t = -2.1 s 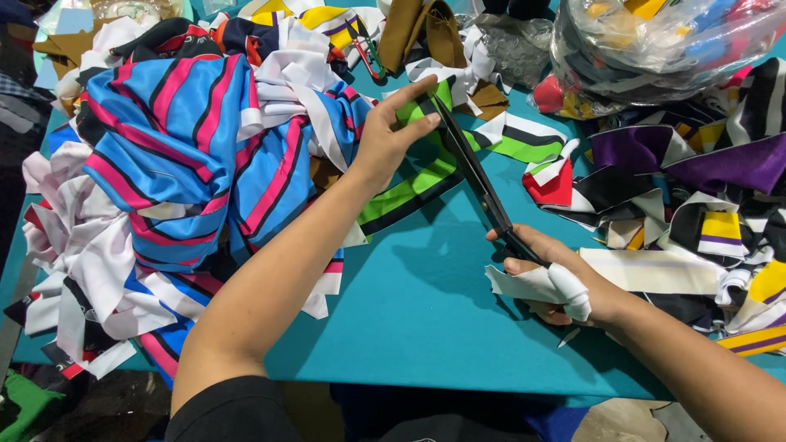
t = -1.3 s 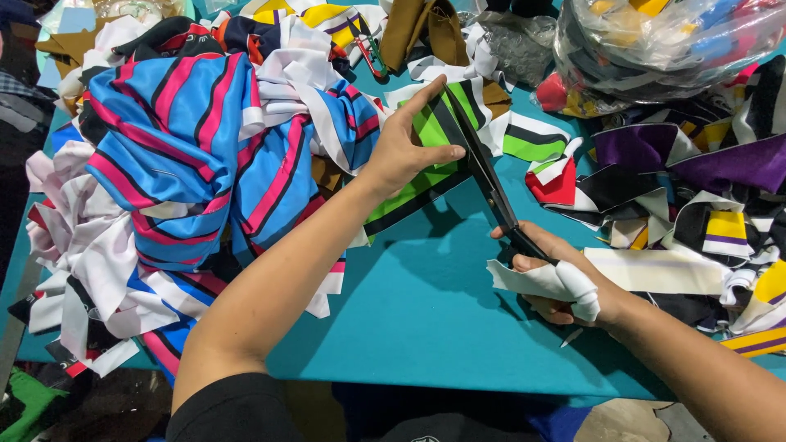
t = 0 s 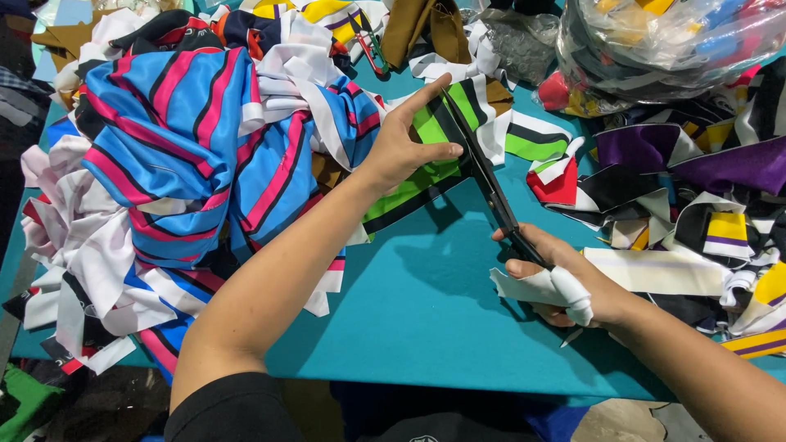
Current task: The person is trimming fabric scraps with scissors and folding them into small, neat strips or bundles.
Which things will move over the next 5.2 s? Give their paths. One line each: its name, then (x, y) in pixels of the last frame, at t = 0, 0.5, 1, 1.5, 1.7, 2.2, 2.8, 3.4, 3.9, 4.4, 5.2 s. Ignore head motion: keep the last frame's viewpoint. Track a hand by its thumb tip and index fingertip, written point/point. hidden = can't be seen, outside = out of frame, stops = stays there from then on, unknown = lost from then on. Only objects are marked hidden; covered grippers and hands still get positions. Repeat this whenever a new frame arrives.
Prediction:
left hand: (459, 149)/(449, 80) (458, 143)/(451, 81) (457, 143)/(448, 78) (458, 141)/(447, 78) (459, 146)/(445, 75) (454, 137)/(448, 78) (447, 126)/(440, 70) (461, 145)/(440, 69) (453, 125)/(442, 68) (459, 143)/(445, 71) (462, 142)/(451, 76)

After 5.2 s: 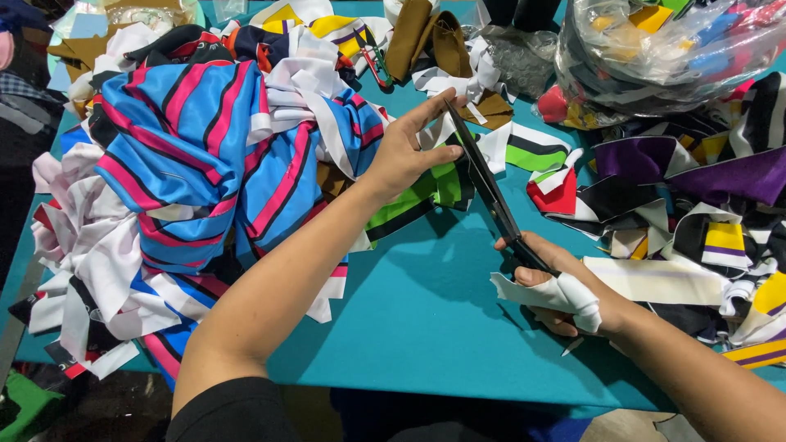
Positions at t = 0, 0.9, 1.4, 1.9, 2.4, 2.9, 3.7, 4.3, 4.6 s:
long green, black and white fabric strip: (437, 182) (441, 177) (449, 174) (452, 173) (449, 176) stops
left hand: (466, 152)/(455, 88) (451, 130)/(445, 120) (451, 125)/(449, 126) (447, 129)/(449, 127) (461, 133)/(460, 125) (463, 131)/(461, 129) (466, 134)/(470, 117) (466, 131)/(470, 117) (466, 139)/(471, 122)

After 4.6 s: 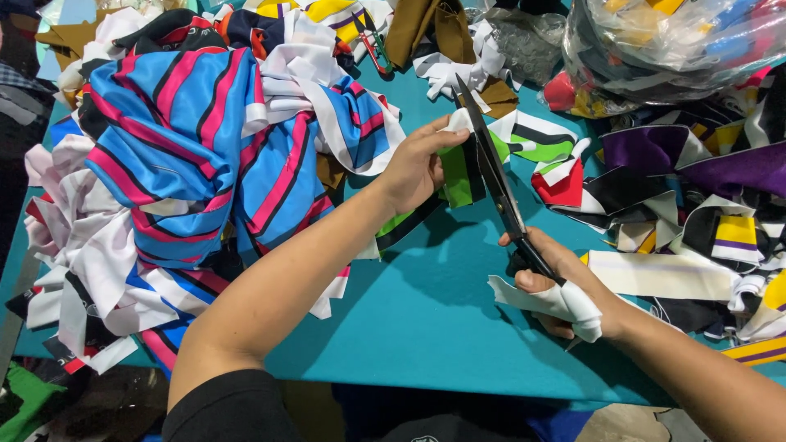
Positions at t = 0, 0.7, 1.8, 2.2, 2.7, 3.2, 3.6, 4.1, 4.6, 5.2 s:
large black tailor's scissors: (508, 207) (509, 206) (565, 177) stops
long green, black and white fabric strip: (454, 172) (457, 175) (478, 191) (477, 190) (435, 209) (425, 215) (424, 214) (493, 233) (507, 228) (487, 240)
white fabric offcut with a green corner: hidden hidden (503, 227) (489, 248) (475, 254) stops
left hand: (470, 129)/(475, 111) (482, 145)/(493, 117) (494, 206)/(482, 199) (495, 207)/(484, 198) (487, 279)/(492, 271) (466, 325)/(473, 289) (462, 310)/(471, 291) (528, 248)/(522, 220) (404, 182)/(406, 144) (457, 209)/(466, 211)
right hand: (512, 271)/(496, 244) (511, 271)/(496, 243) (596, 231)/(614, 169) (604, 300)/(609, 262) (596, 300)/(604, 258) (636, 335)/(616, 310) (600, 298)/(601, 286) (499, 297)/(478, 252) (542, 254)/(506, 228) (510, 265)/(480, 237)

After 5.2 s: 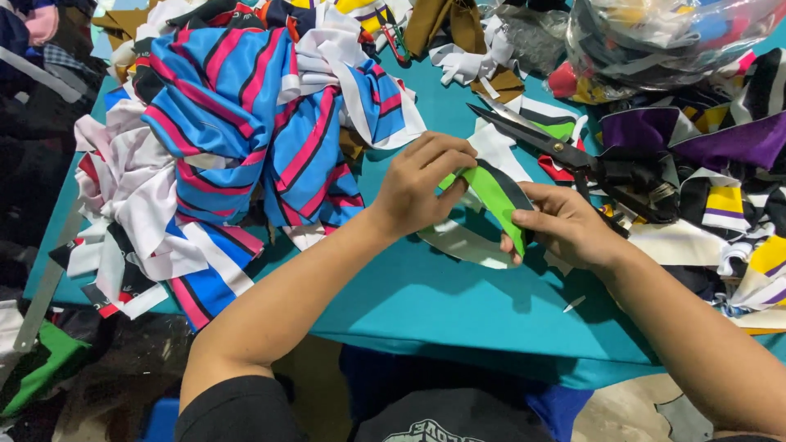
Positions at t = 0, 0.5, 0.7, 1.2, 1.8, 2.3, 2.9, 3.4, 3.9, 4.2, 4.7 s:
long green, black and white fabric strip: (494, 196) (500, 210) (493, 223) (488, 201) (488, 216) (487, 234) (480, 214) (479, 200) (487, 215) (481, 212) (487, 203)
left hand: (468, 169)/(476, 168) (490, 196)/(516, 182) (503, 209)/(517, 203) (480, 181)/(492, 157) (418, 190)/(456, 144) (480, 222)/(477, 224) (447, 190)/(450, 189) (443, 172)/(447, 179) (484, 208)/(487, 178) (474, 195)/(476, 190) (473, 202)/(479, 194)
right hand: (514, 218)/(487, 196) (495, 213)/(476, 189) (503, 227)/(502, 171) (503, 215)/(507, 226) (498, 211)/(490, 225) (497, 230)/(489, 238) (510, 208)/(501, 210) (515, 192)/(511, 190) (505, 206)/(494, 204) (505, 208)/(497, 193) (501, 204)/(496, 193)

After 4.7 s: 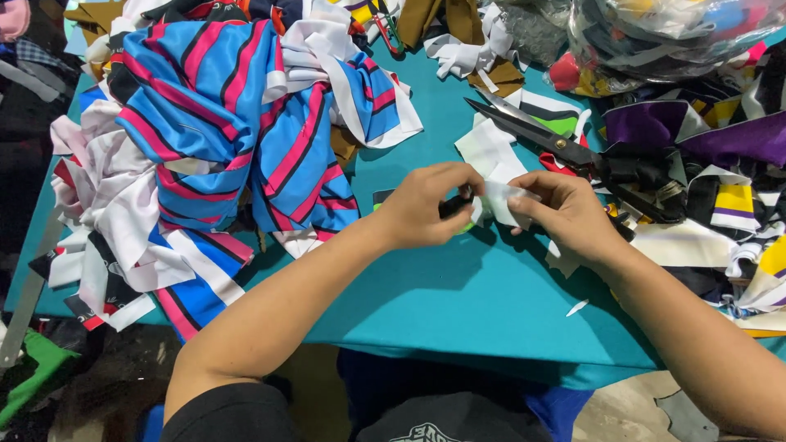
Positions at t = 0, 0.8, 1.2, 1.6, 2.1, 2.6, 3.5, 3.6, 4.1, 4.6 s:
long green, black and white fabric strip: (489, 205) (483, 212) (474, 219) (496, 212) (496, 193) (474, 169) (474, 188) (480, 192) (513, 186) (511, 185)
left hand: (475, 204)/(481, 197) (488, 214)/(489, 193) (481, 222)/(490, 185) (493, 218)/(490, 203) (476, 197)/(480, 192) (402, 164)/(412, 167) (401, 202)/(397, 190) (405, 207)/(404, 191) (422, 206)/(424, 190) (440, 222)/(436, 190)
right hand: (504, 206)/(498, 193) (506, 208)/(496, 196) (488, 222)/(480, 208) (532, 198)/(527, 176) (531, 177)/(529, 174) (554, 161)/(556, 162) (562, 170)/(560, 164) (572, 173)/(570, 166) (615, 155)/(604, 136) (605, 136)/(596, 114)

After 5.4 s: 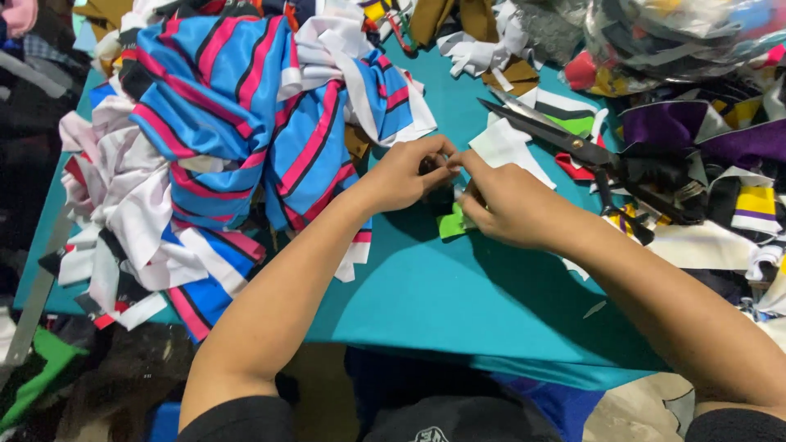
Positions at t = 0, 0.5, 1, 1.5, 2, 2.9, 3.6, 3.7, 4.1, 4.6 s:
long green, black and white fabric strip: (454, 219) (485, 206) (486, 206) (488, 206) (487, 207) (511, 192) (508, 214) (507, 214) (509, 218) (502, 216)
left hand: (454, 169)/(460, 169) (467, 194)/(458, 185) (463, 218)/(423, 200) (456, 212)/(439, 202) (454, 206)/(450, 209) (469, 205)/(471, 183) (484, 206)/(478, 206) (488, 192)/(480, 203) (496, 199)/(493, 184) (506, 216)/(483, 223)
right hand: (467, 202)/(450, 171) (559, 188)/(544, 156) (573, 192)/(570, 170) (560, 182)/(547, 156) (527, 187)/(530, 166) (556, 171)/(553, 167) (516, 204)/(520, 191) (533, 189)/(539, 178) (520, 208)/(525, 200) (519, 209)/(517, 200)

